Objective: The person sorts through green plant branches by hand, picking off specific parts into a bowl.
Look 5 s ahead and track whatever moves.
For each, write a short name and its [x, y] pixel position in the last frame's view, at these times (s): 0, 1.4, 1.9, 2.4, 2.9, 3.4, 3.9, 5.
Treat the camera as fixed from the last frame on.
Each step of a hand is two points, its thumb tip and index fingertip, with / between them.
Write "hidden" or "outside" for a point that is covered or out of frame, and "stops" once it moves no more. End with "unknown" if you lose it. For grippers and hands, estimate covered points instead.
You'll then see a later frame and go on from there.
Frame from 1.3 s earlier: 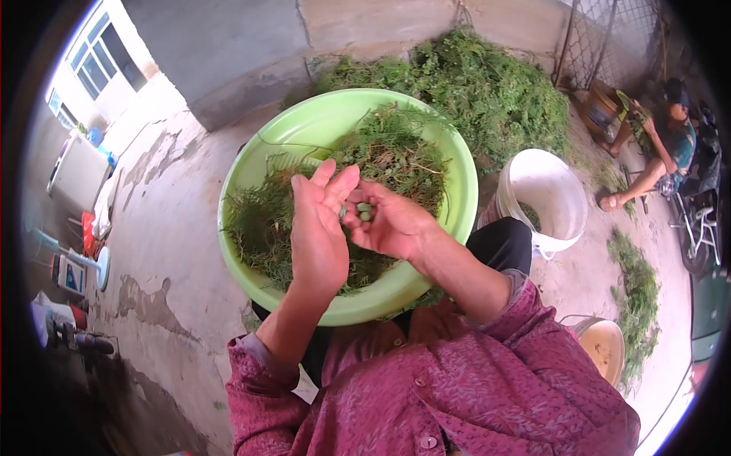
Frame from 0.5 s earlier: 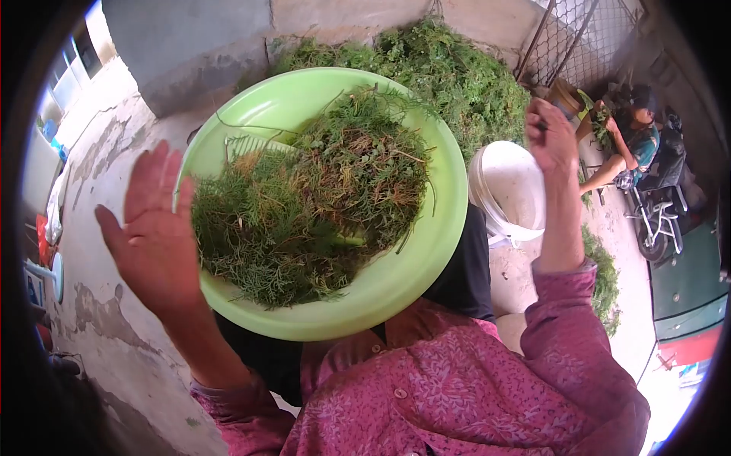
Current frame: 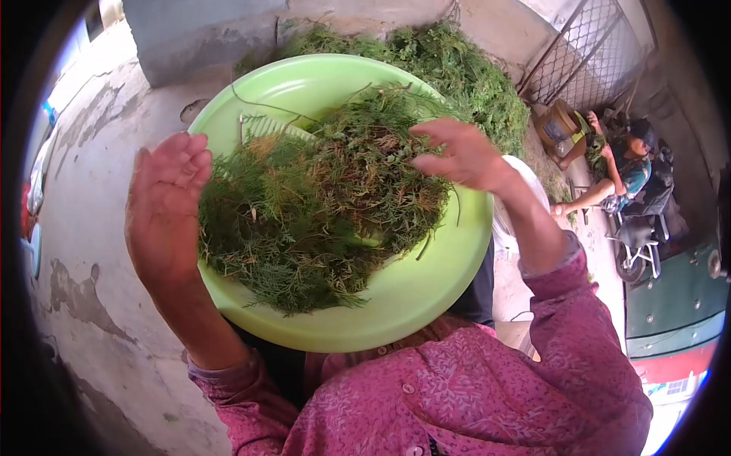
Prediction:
left hand: [132, 161]/[174, 135] [183, 168]/[206, 171] [205, 198]/[222, 206] [212, 205]/[226, 212] [242, 229]/[241, 203] [242, 229]/[242, 228] [246, 234]/[246, 221] [240, 227]/[245, 219]
right hand: [423, 160]/[420, 126] [310, 167]/[306, 156] [316, 156]/[310, 149] [307, 193]/[309, 182] [285, 208]/[283, 193] [258, 208]/[261, 198] [300, 186]/[299, 176] [280, 178]/[287, 177]

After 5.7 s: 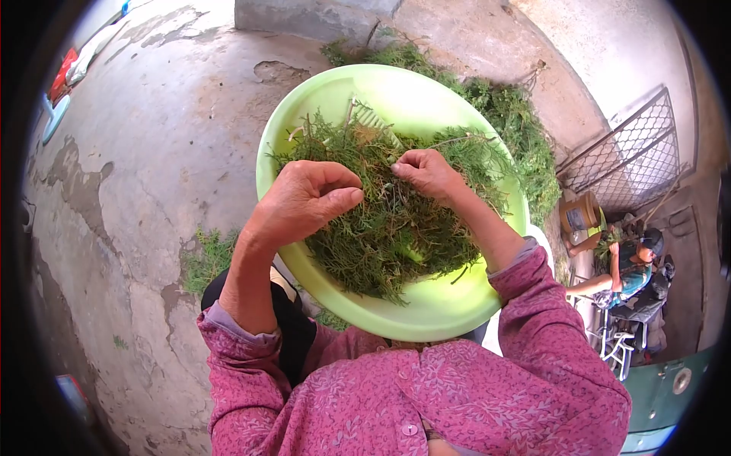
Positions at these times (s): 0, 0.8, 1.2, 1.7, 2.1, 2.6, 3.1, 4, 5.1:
handful of small green cones: hidden [419, 162] [405, 163] [387, 164] [397, 163] [369, 191] [373, 206] hidden hidden
left hand: [356, 196]/[357, 191] [357, 197]/[357, 192] [357, 198]/[358, 193] [358, 195]/[359, 180] [365, 204]/[361, 173] [358, 192]/[366, 179] [361, 196]/[362, 192] [377, 230]/[383, 207] [399, 172]/[394, 165]
right hand: [392, 178]/[397, 179] [425, 145]/[417, 153] [401, 161]/[395, 154] [392, 164]/[385, 162] [401, 146]/[385, 154] [388, 138]/[352, 165] [370, 166]/[355, 187] [557, 242]/[567, 236] [515, 215]/[511, 213]

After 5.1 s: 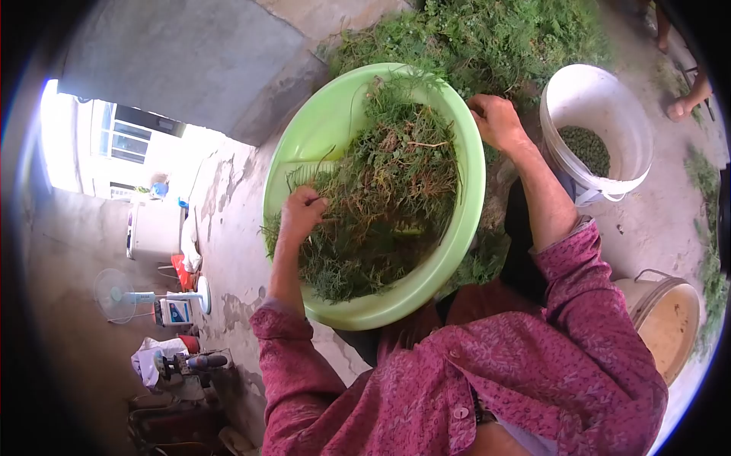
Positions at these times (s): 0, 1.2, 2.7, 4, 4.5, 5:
handful of small green cones: hidden hidden [324, 189] [343, 192] [336, 197] [330, 202]
left hand: [324, 202]/[318, 200] [352, 190]/[349, 188] [324, 180]/[331, 177] [342, 176]/[347, 178] [373, 188]/[369, 184] [326, 187]/[335, 191]
right hand: [468, 112]/[471, 110] [468, 118]/[472, 112] [473, 128]/[479, 122] [475, 135]/[477, 128] stops

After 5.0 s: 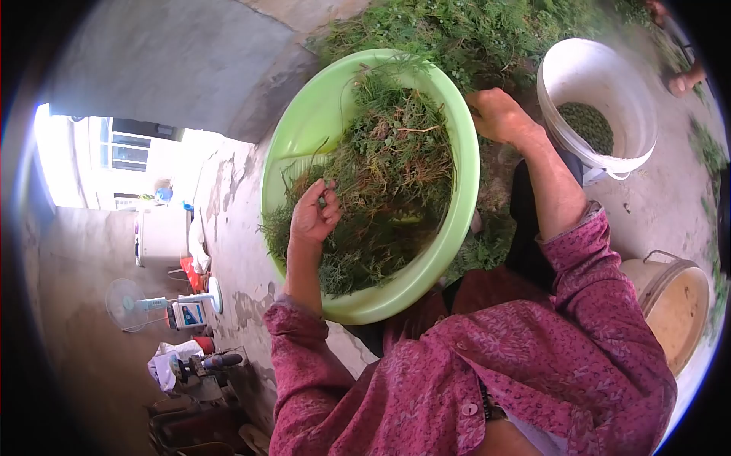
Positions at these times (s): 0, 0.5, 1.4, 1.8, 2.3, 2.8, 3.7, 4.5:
handful of small green cones: [324, 196] [326, 191] [302, 226] hidden hidden hidden hidden hidden
left hand: [319, 181]/[328, 184] [318, 180]/[325, 177] [283, 208]/[300, 204] [363, 233]/[357, 195] [214, 272]/[228, 249] [219, 249]/[234, 240] [267, 240]/[275, 236] [270, 241]/[276, 235]
right hand: [467, 118]/[472, 110] [474, 117]/[474, 109] [507, 62]/[489, 66] [382, 172]/[359, 192] [598, 33]/[605, 20] [342, 200]/[343, 179] [275, 222]/[285, 208] [372, 213]/[363, 197]

